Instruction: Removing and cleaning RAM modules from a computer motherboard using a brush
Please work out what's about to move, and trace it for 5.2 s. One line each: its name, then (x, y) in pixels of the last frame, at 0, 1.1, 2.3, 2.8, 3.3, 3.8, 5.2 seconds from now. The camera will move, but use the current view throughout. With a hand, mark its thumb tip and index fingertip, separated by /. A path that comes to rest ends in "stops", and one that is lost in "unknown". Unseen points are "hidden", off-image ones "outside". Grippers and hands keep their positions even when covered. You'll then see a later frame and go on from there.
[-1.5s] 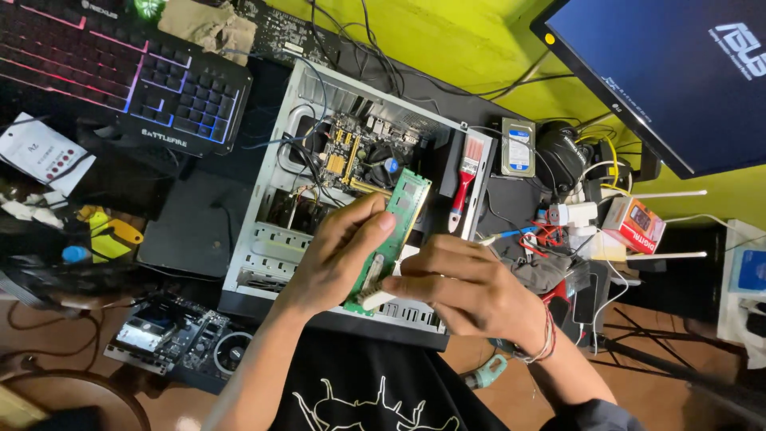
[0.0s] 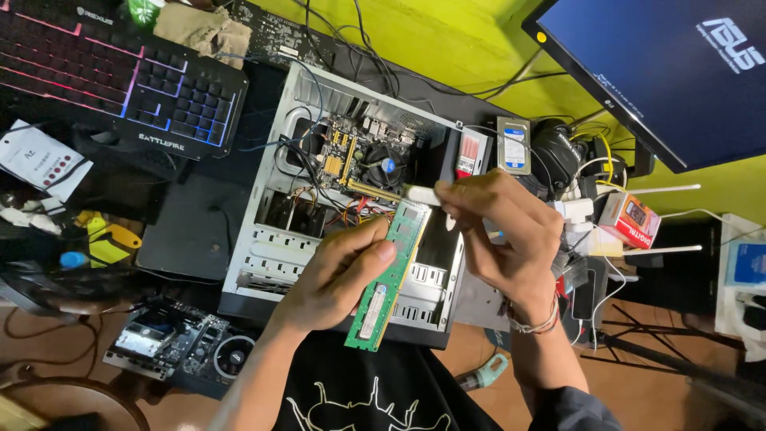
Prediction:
green RAM module: (390, 275) (365, 247) (360, 238) (373, 252) (375, 263) (373, 284) (384, 304)
small white toothbrush: (426, 195) (377, 231) (344, 341) (364, 315) (374, 290) (403, 267) (412, 210)
left hand: (390, 252)/(377, 280) (356, 219)/(357, 240) (353, 211)/(334, 245) (367, 226)/(366, 259) (370, 240)/(364, 275) (372, 255)/(356, 289) (382, 277)/(364, 310)
right hand: (454, 196)/(434, 200) (398, 232)/(386, 233) (383, 337)/(354, 327) (397, 313)/(382, 315) (413, 296)/(394, 295) (434, 273)/(424, 272) (437, 213)/(424, 214)

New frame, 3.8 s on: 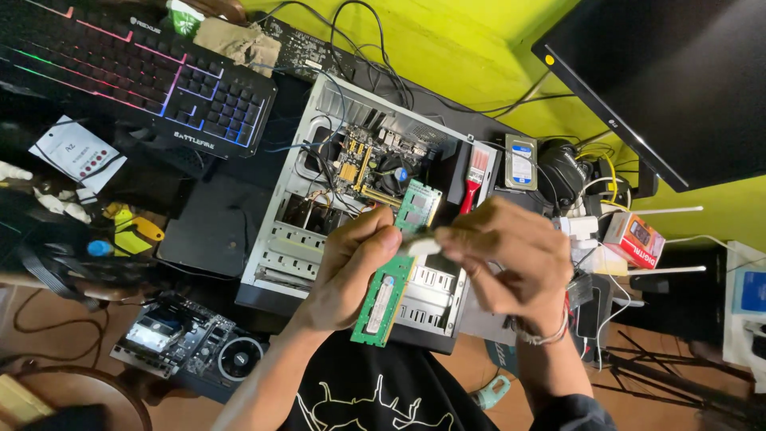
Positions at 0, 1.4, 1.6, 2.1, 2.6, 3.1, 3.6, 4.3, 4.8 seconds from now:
green RAM module: (396, 265) (406, 282) (410, 283) (396, 259) (388, 251) (386, 267) (384, 285) (393, 283) (396, 289)
small white toothbrush: (425, 247) (437, 193) (454, 179) (412, 252) (381, 295) (398, 282) (426, 216) (432, 214) (436, 223)
left hand: (396, 237)/(380, 269) (406, 255)/(387, 288) (410, 259)/(393, 290) (394, 233)/(373, 262) (384, 228)/(361, 257) (388, 240)/(368, 271) (391, 255)/(375, 283) (398, 253)/(383, 280) (406, 260)/(384, 290)
right hand: (454, 253)/(444, 252) (459, 197)/(447, 197) (475, 189)/(464, 182) (441, 253)/(434, 254) (422, 295)/(403, 294) (425, 286)/(416, 287) (444, 224)/(440, 222) (447, 221)/(444, 219) (452, 228)/(451, 231)

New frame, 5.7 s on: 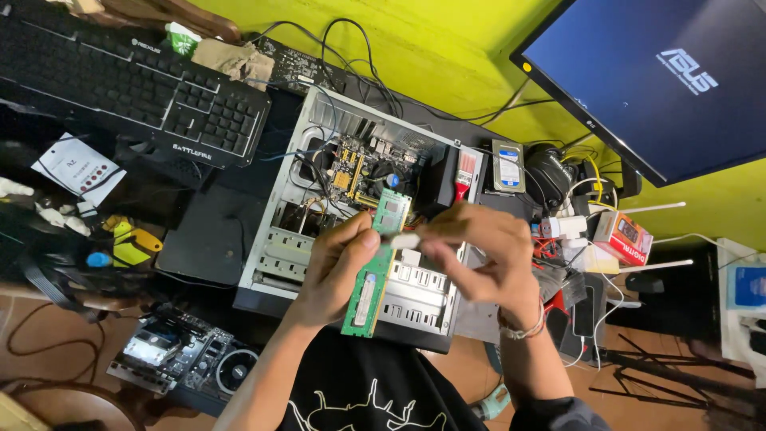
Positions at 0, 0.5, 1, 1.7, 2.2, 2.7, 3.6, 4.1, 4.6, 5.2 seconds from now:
green RAM module: (376, 263) (377, 252) (388, 237) (390, 224) (380, 216) (400, 223) (386, 226) (391, 244) (398, 245) (400, 223)
small white toothbrush: (407, 241) (448, 191) (445, 209) (422, 227) (408, 220) (440, 174) (422, 224) (437, 200) (421, 240) (421, 226)
left hand: (377, 237)/(363, 267) (367, 230)/(359, 261) (402, 239)/(402, 228) (380, 232)/(380, 252) (367, 209)/(366, 240) (390, 219)/(383, 246) (374, 216)/(368, 246) (381, 232)/(372, 263) (381, 233)/(375, 266) (382, 236)/(397, 246)
right hand: (425, 248)/(419, 246) (458, 199)/(453, 189) (432, 227)/(415, 228) (394, 256)/(397, 245) (423, 230)/(406, 233) (447, 187)/(455, 185) (431, 232)/(427, 220) (469, 192)/(438, 190) (442, 231)/(419, 225) (429, 242)/(420, 223)

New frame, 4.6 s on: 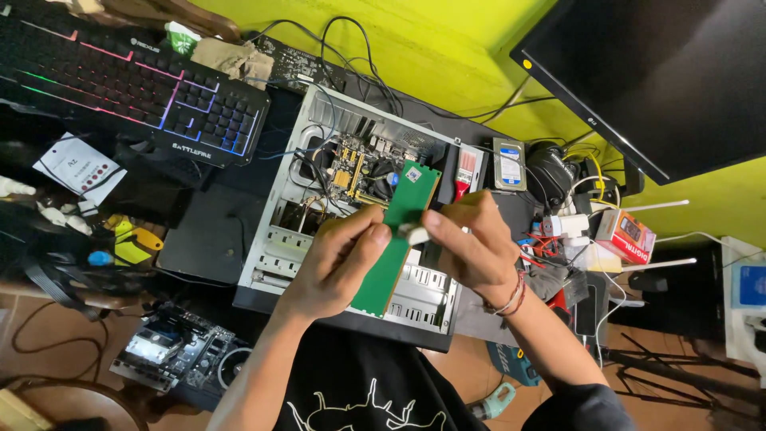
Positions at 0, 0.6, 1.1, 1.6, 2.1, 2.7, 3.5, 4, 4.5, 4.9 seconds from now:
green RAM module: (396, 239) (399, 218) (370, 215) (398, 220) (372, 215) (403, 216) (408, 226) (343, 193) (391, 225) (405, 212)
small white toothbrush: (419, 235) (419, 221) (414, 209) (422, 214) (392, 205) (422, 195) (422, 183) (374, 261) (405, 217) (460, 188)
left hand: (379, 228)/(374, 261) (381, 231)/(396, 241) (351, 212)/(365, 236) (385, 224)/(401, 240) (363, 211)/(367, 229) (395, 219)/(403, 236) (396, 227)/(402, 249) (327, 198)/(341, 221) (384, 228)/(382, 251) (396, 225)/(390, 236)
right hand: (441, 225)/(417, 220) (428, 236)/(418, 218) (428, 219)/(419, 200) (432, 223)/(423, 203) (413, 211)/(401, 202) (432, 208)/(425, 186) (430, 199)/(424, 179) (384, 266)/(375, 254) (416, 228)/(407, 215) (448, 196)/(425, 188)

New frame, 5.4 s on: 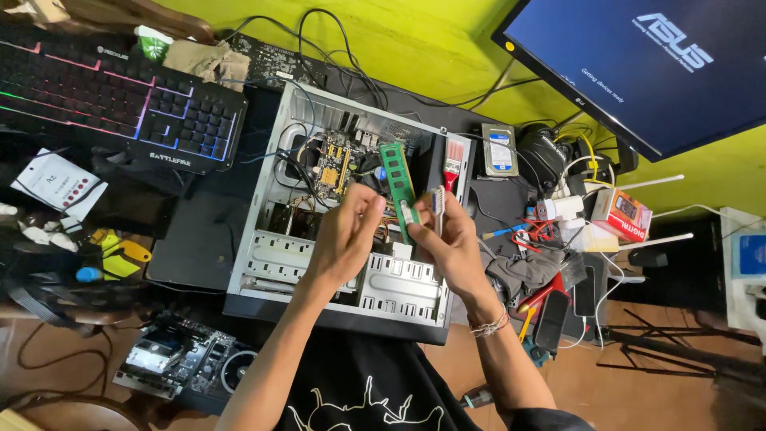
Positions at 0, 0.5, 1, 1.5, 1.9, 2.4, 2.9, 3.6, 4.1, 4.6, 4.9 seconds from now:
green RAM module: (401, 192) (428, 195) (446, 189) (495, 202) (509, 212) (518, 214) (454, 194) (411, 212) (423, 227) (442, 234) (436, 225)
small white toothbrush: (438, 206) (459, 199) (455, 204) (528, 226) (525, 241) (525, 238) (466, 202) (430, 198) (431, 218) (454, 208) (450, 215)
red-handled paintbrush: (451, 170) (451, 170) (461, 169) (525, 198) (511, 214) (498, 197) stops
left hand: (379, 205)/(376, 209) (425, 200)/(420, 218) (443, 192)/(442, 208) (497, 210)/(493, 222) (513, 219)/(502, 227) (517, 217)/(509, 229) (447, 196)/(444, 216) (404, 215)/(397, 238) (415, 227)/(410, 251) (434, 236)/(427, 262) (426, 229)/(427, 255)
right hand: (412, 223)/(415, 206) (437, 209)/(452, 205) (451, 214)/(455, 203) (515, 222)/(509, 225) (517, 235)/(511, 243) (533, 231)/(511, 239) (473, 208)/(466, 205) (435, 207)/(434, 195) (439, 224)/(442, 218) (465, 218)/(469, 212) (462, 225)/(468, 221)

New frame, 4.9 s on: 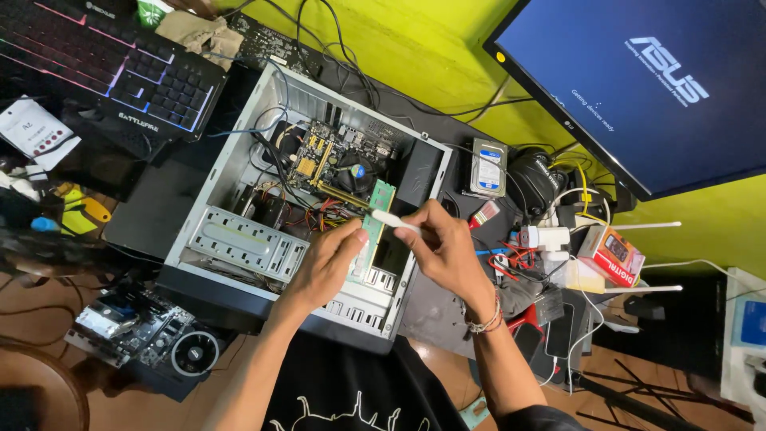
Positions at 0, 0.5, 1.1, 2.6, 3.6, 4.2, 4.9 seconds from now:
green RAM module: (373, 229) (374, 225) (347, 221) (357, 237) (357, 234) (346, 236) (354, 242)
small white toothbrush: (389, 219) (364, 273) (346, 276) (357, 224) (370, 219) (376, 210) (377, 196)
left hand: (361, 231)/(360, 259) (353, 225)/(353, 249) (333, 226)/(338, 250) (345, 242)/(346, 269) (346, 242)/(349, 269) (334, 241)/(331, 270) (345, 245)/(337, 271)
right hand: (399, 233)/(407, 229) (377, 275)/(387, 276) (358, 274)/(369, 280) (371, 226)/(376, 229) (384, 218)/(393, 227) (388, 212)/(399, 219) (388, 202)/(393, 205)

